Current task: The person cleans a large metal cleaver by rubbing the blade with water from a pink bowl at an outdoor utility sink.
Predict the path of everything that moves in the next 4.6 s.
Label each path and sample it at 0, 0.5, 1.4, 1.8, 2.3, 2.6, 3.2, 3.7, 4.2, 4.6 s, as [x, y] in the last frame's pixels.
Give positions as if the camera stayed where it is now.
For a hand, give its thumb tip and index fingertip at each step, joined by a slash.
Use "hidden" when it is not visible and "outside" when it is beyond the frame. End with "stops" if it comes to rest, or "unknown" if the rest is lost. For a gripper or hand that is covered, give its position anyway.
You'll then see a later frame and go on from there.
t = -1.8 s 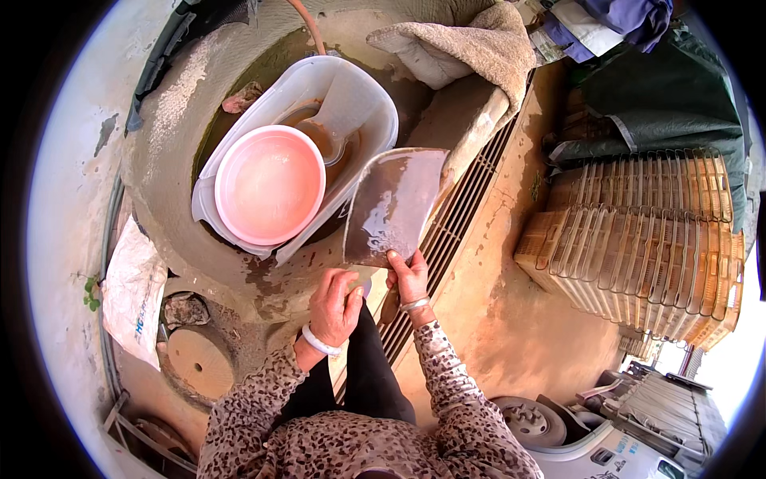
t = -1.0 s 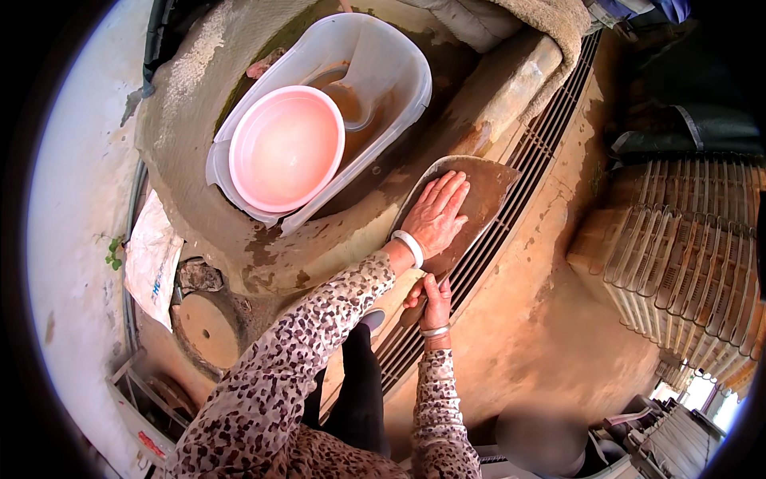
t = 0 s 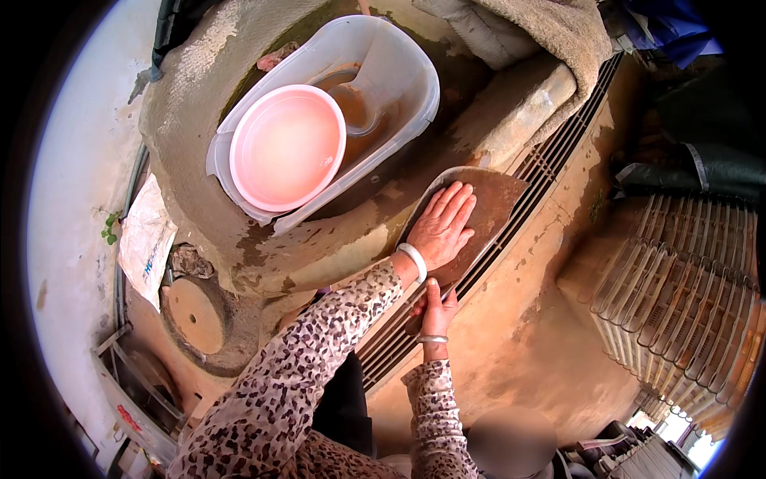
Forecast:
large metal cleaver: [462, 225] [487, 208] [460, 251] [458, 235] [468, 198] [460, 224] [459, 243] [455, 254] [477, 205] [479, 203]
left hand: [469, 233]/[474, 197] [499, 216]/[504, 181] [467, 257]/[470, 223] [469, 235]/[473, 203] [476, 201]/[478, 170] [470, 235]/[474, 203] [466, 252]/[472, 221] [464, 263]/[468, 231] [485, 215]/[486, 181] [483, 222]/[486, 190]
right hand: [432, 278]/[432, 283] [455, 262]/[453, 273] [433, 305]/[433, 312] [434, 287]/[434, 296] [440, 257]/[438, 267] [433, 282]/[433, 292] [428, 298]/[428, 302] [430, 308]/[430, 313] [452, 267]/[454, 279] [448, 271]/[447, 276]

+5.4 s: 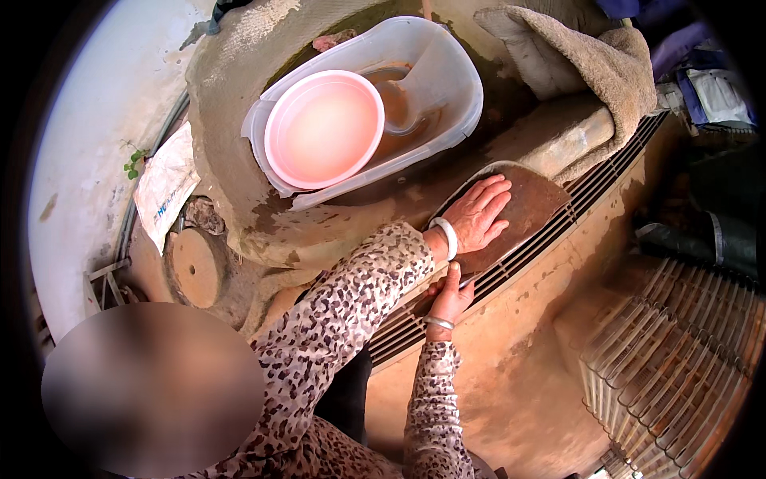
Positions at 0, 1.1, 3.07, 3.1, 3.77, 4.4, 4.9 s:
large metal cleaver: [496, 216] [484, 235] [463, 259] [464, 259] [472, 258] [488, 221] [464, 267]
left hand: [502, 225]/[508, 197] [486, 238]/[492, 209] [468, 255]/[475, 232] [464, 261]/[471, 238] [472, 255]/[478, 232] [488, 219]/[493, 194] [466, 270]/[475, 246]
right hand: [455, 264]/[451, 268] [446, 286]/[444, 290] [427, 300]/[427, 300] [423, 305]/[424, 304] [434, 304]/[434, 304] [453, 277]/[450, 286] [424, 310]/[422, 313]

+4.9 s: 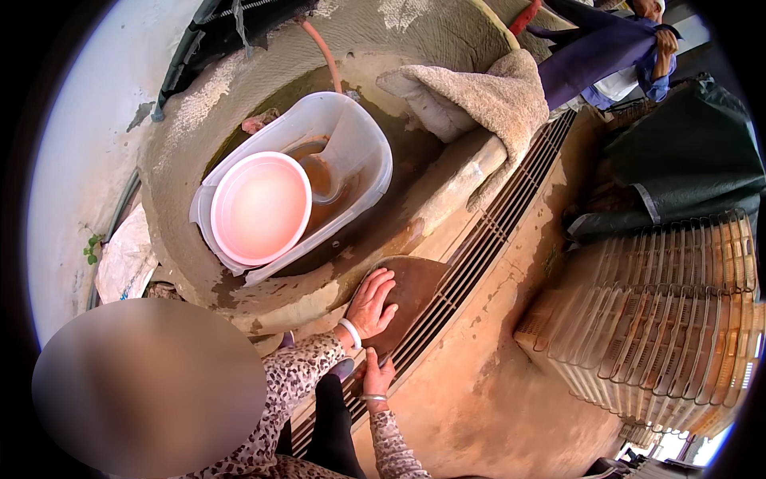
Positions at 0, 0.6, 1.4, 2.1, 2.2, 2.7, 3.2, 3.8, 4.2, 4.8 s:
large metal cleaver: [393, 303] [400, 248] [401, 238] [399, 236] [392, 226] [347, 259] [348, 303] [368, 256] [374, 266] [371, 271]
left hand: [394, 304]/[395, 283] [403, 249]/[400, 225] [404, 239]/[401, 217] [407, 239]/[399, 218] [396, 216]/[389, 201] [328, 259]/[325, 243] [358, 313]/[353, 276] [376, 268]/[376, 231] [384, 281]/[386, 243] [383, 282]/[382, 244]
right hand: [370, 348]/[369, 351] [385, 299]/[383, 306] [381, 288]/[381, 296] [389, 289]/[390, 296] [381, 276]/[382, 284] [352, 336]/[364, 303] [342, 366]/[366, 337] [350, 332]/[376, 299] [353, 332]/[384, 303] [370, 332]/[388, 299]

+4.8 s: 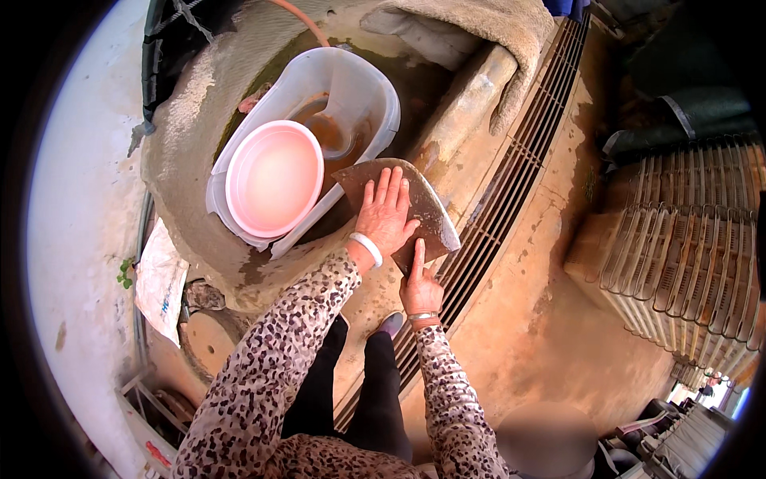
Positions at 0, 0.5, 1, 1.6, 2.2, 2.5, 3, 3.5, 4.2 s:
large metal cleaver: [400, 212] [403, 232] [399, 257] [411, 196] [400, 246] [395, 230] [390, 230] [389, 197] [371, 245]
left hand: [414, 221]/[404, 180] [414, 250]/[415, 208] [408, 275]/[413, 232] [419, 208]/[420, 164] [409, 251]/[407, 208] [404, 247]/[394, 200] [408, 250]/[390, 201] [407, 209]/[385, 161] [388, 255]/[389, 220]
right hand: [411, 280]/[423, 240] [398, 300]/[424, 266] [395, 324]/[418, 290] [405, 266]/[431, 229] [405, 308]/[423, 267] [408, 301]/[419, 256] [410, 301]/[417, 255] [411, 266]/[418, 215] [403, 298]/[403, 260]

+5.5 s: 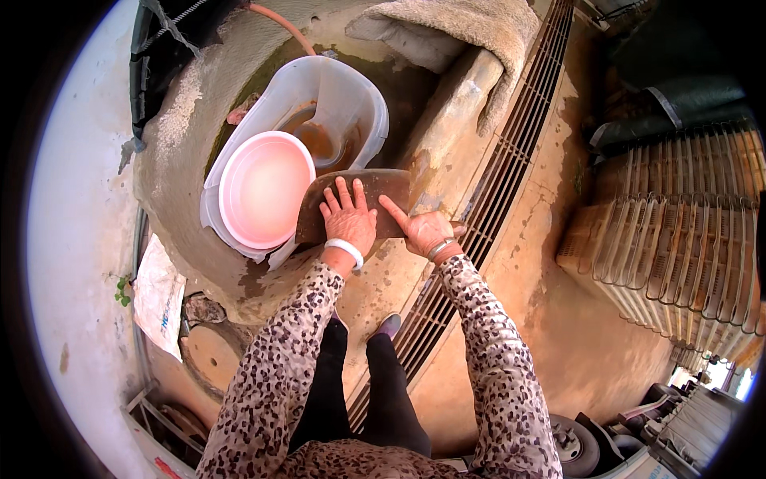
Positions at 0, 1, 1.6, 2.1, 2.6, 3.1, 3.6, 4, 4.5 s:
large metal cleaver: [357, 206] [375, 249] [393, 191] [392, 223] [395, 233] [395, 230] [395, 250] [400, 255] [411, 217]
left hand: [372, 211]/[354, 181] [398, 260]/[388, 228] [410, 209]/[411, 176] [404, 242]/[409, 208] [405, 251]/[405, 220] [406, 247]/[408, 215] [403, 271]/[411, 239] [414, 281]/[422, 249] [419, 244]/[431, 215]
right hand: [412, 236]/[384, 194] [422, 291]/[407, 251] [425, 253]/[429, 205] [418, 282]/[425, 237] [428, 285]/[426, 246] [428, 283]/[428, 242] [412, 309]/[427, 267] [404, 312]/[431, 278] [407, 279]/[438, 245]

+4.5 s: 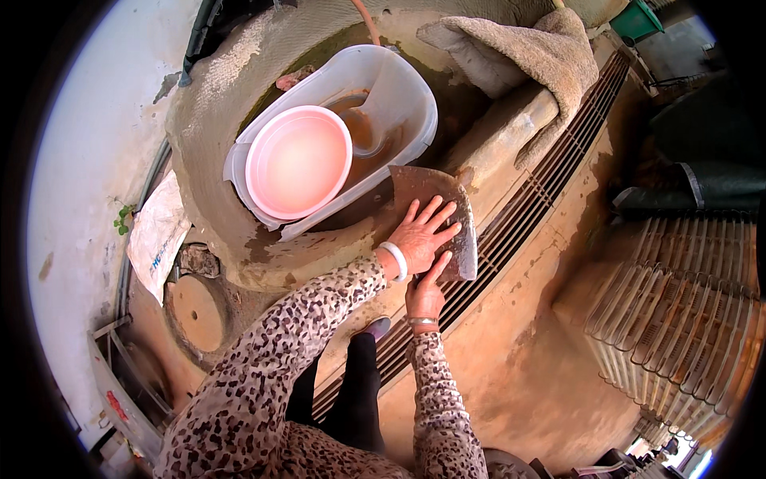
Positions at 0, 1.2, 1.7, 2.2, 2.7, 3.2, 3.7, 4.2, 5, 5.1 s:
large metal cleaver: [436, 223] [432, 240] [425, 265] [434, 223] [426, 210] [414, 245] [429, 200] [424, 191] [419, 186] [405, 226]
left hand: [437, 250]/[457, 226] [433, 250]/[444, 217] [430, 277]/[441, 241] [442, 235]/[445, 194] [428, 220]/[430, 182] [415, 257]/[425, 222] [436, 211]/[439, 176] [428, 212]/[436, 177] [415, 211]/[429, 177] [400, 245]/[416, 211]
right hand: [413, 282]/[453, 257] [403, 297]/[445, 276] [394, 321]/[438, 300] [413, 283]/[451, 255] [411, 274]/[443, 238] [402, 307]/[433, 268] [435, 263]/[455, 222] [426, 259]/[444, 217] [426, 258]/[442, 213] [416, 289]/[428, 245]

